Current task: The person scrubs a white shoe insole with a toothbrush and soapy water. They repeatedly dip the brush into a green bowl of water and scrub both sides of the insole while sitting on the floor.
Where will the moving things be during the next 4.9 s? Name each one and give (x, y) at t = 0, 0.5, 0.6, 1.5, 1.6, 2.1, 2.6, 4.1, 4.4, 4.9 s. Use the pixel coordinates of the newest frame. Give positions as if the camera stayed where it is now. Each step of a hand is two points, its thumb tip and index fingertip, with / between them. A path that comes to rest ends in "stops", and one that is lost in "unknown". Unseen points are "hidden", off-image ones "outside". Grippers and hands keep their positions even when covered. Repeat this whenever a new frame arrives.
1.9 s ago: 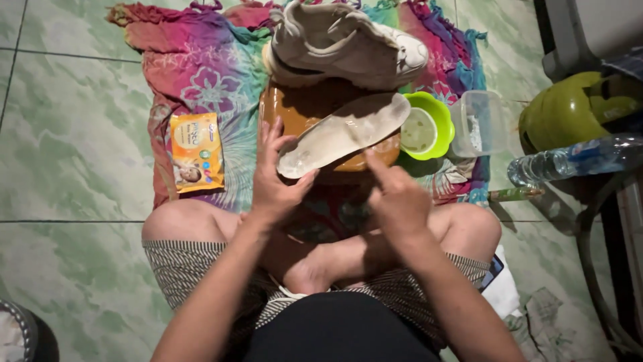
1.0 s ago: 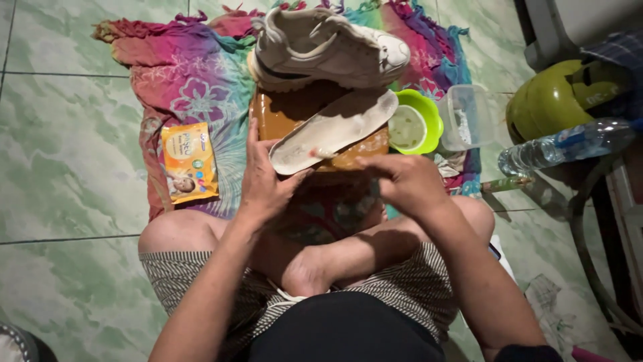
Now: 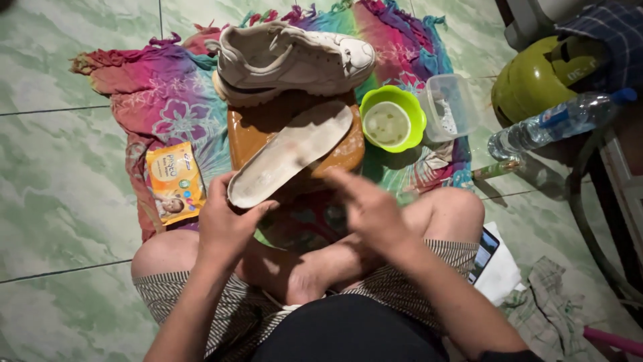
white shoe insole: (290, 152) (297, 148) (297, 149) (313, 144) (311, 144) (312, 141) (315, 147) (314, 136) stops
toothbrush: (314, 168) (329, 152) (327, 151) (288, 179) (289, 178) (295, 176) (307, 168) (307, 160) (292, 163) (324, 154)
left hand: (280, 207)/(239, 174) (270, 199)/(243, 166) (267, 196)/(241, 161) (242, 189)/(240, 175) (241, 181)/(238, 172) (257, 185)/(243, 174) (256, 186)/(241, 164) (284, 173)/(257, 145) stops
right hand: (345, 193)/(326, 172) (353, 177)/(341, 165) (350, 182)/(336, 167) (330, 174)/(306, 174) (329, 174)/(308, 173) (336, 176)/(314, 170) (350, 171)/(334, 166) (343, 164)/(333, 160) (321, 165)/(316, 164) (365, 167)/(345, 155)

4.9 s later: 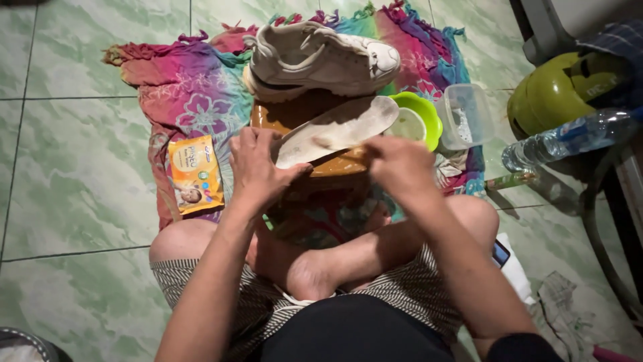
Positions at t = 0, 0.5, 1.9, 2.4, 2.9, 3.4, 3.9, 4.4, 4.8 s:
white shoe insole: (337, 130) (337, 126) (318, 143) (316, 144) (316, 148) (318, 148) (319, 149) stops
toothbrush: (344, 149) (358, 136) (309, 158) (315, 149) (362, 144) (381, 141) (371, 138) (376, 151) (332, 167)
left hand: (307, 169)/(280, 137) (308, 166)/(278, 135) (307, 177)/(283, 140) (305, 177)/(282, 142) (307, 174)/(285, 142) (307, 175)/(284, 142) (312, 173)/(287, 147) (308, 183)/(284, 162) (300, 189)/(277, 156)
right hand: (384, 163)/(365, 150) (386, 152)/(372, 143) (346, 190)/(321, 162) (346, 182)/(326, 155) (385, 174)/(369, 150) (399, 174)/(389, 152) (397, 167)/(379, 147) (403, 180)/(388, 158) (358, 197)/(337, 165)

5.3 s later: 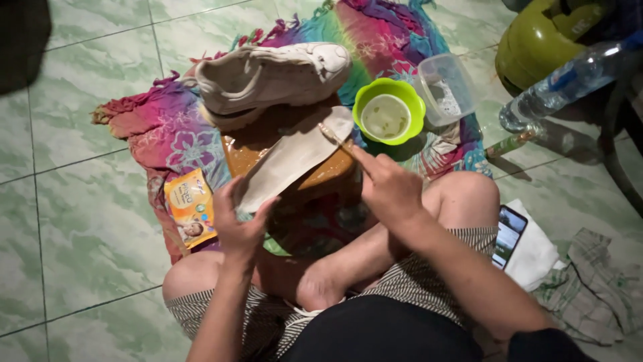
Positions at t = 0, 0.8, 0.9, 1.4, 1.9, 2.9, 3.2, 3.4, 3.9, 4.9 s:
white shoe insole: (293, 157) (312, 140) (313, 142) (313, 141) (323, 133) (332, 132) (323, 133) (323, 132) (317, 137) (317, 136)
toothbrush: (340, 143) (327, 160) (315, 166) (316, 139) (303, 156) (342, 147) (360, 129) (331, 150) (307, 181) (315, 177)
left hand: (282, 199)/(241, 175) (299, 182)/(263, 161) (299, 183)/(264, 162) (304, 179)/(268, 161) (304, 172)/(267, 158) (313, 175)/(277, 156) (310, 175)/(273, 157) (310, 174)/(273, 157) (306, 177)/(269, 162) (296, 176)/(267, 158)
right hand: (367, 168)/(351, 150) (365, 159)/(349, 156) (352, 158)/(333, 158) (346, 124)/(334, 128) (339, 151)/(323, 150) (388, 145)/(365, 140) (395, 148)/(376, 133) (373, 179)/(346, 156) (362, 203)/(327, 183) (370, 190)/(337, 174)

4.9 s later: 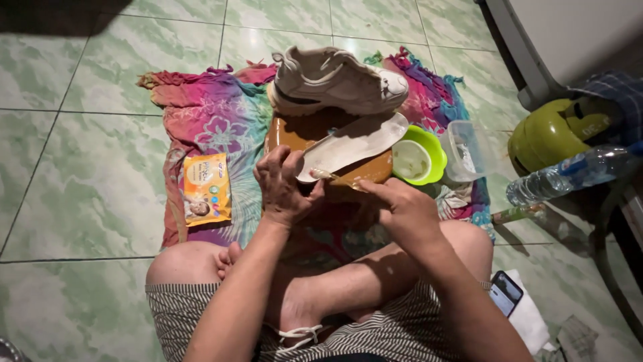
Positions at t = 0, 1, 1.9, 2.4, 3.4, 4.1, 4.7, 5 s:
white shoe insole: (351, 145) (330, 152) (335, 159) (339, 162) (343, 161) (344, 160) (338, 158) (339, 160)
toothbrush: (339, 180) (388, 166) (359, 168) (384, 165) (401, 157) (387, 181) (397, 192) (419, 188)
left hand: (321, 176)/(304, 150) (282, 171)/(270, 145) (332, 184)/(327, 157) (319, 185)/(333, 174) (322, 189)/(335, 173) (320, 189)/(334, 171) (310, 197)/(328, 170) (309, 202)/(330, 171)
right hand: (385, 204)/(359, 182) (414, 197)/(398, 179) (380, 200)/(366, 175) (402, 196)/(389, 171) (418, 189)/(405, 165) (405, 218)/(397, 192) (392, 217)/(393, 213) (418, 205)/(412, 198)

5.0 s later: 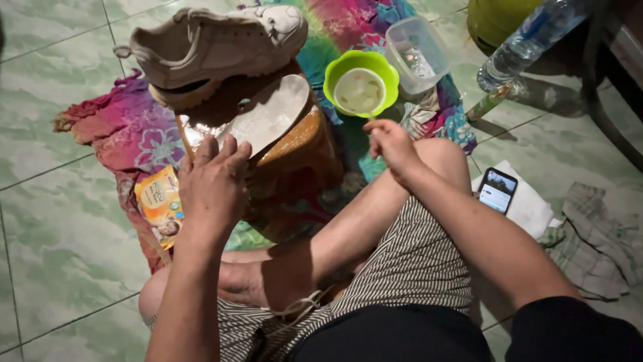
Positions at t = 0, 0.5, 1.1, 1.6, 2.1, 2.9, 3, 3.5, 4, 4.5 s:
white shoe insole: (253, 127) (247, 122) (270, 105) (265, 116) (270, 118) (264, 124) (262, 123) stops
toothbrush: (370, 113) (428, 66) (383, 105) (431, 76) (423, 67) (300, 131) (276, 145) (276, 124) (261, 155) (259, 139)
left hand: (241, 186)/(250, 143) (241, 159)/(246, 140) (269, 147)/(233, 114) (240, 159)/(212, 141) (241, 164)/(207, 136) (258, 161)/(214, 152) (258, 161)/(214, 152) (252, 164)/(212, 153) (249, 166)/(211, 156) (250, 168)/(211, 158)
right hand: (375, 132)/(367, 126) (423, 99)/(413, 95) (387, 128)/(373, 126) (440, 86)/(440, 83) (432, 72)/(432, 74) (313, 144)/(307, 139) (296, 160)/(290, 157) (302, 140)/(295, 137) (300, 160)/(291, 154) (299, 120)/(280, 119)

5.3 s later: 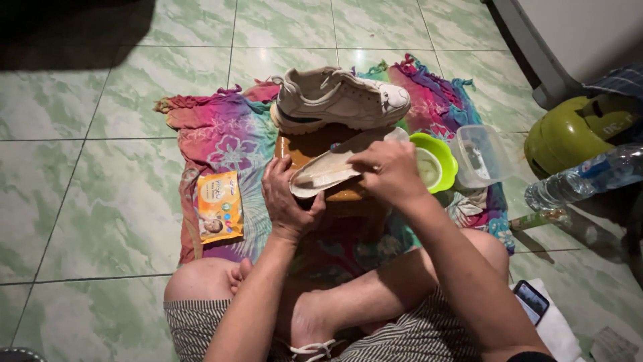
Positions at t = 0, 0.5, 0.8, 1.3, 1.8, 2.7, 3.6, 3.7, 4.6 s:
white shoe insole: (347, 160) (348, 160) (349, 160) (348, 160) (350, 161) (352, 158) (330, 158) (328, 159) (318, 165)
toothbrush: (330, 176) (344, 173) (337, 180) (327, 194) (351, 176) (370, 173) (363, 178) (381, 169) (371, 166)
left hand: (327, 192)/(300, 173) (326, 191)/(299, 172) (326, 191)/(298, 172) (323, 193)/(298, 173) (329, 192)/(301, 169) (328, 192)/(301, 170) (318, 180)/(314, 173) (315, 182)/(313, 177) (331, 182)/(326, 164)
right hand: (357, 169)/(350, 166) (363, 176)/(357, 172) (361, 194)/(354, 188) (369, 202)/(355, 196) (394, 181)/(378, 174) (403, 207)/(388, 182) (390, 205)/(378, 190) (408, 196)/(395, 183) (394, 189)/(384, 180)

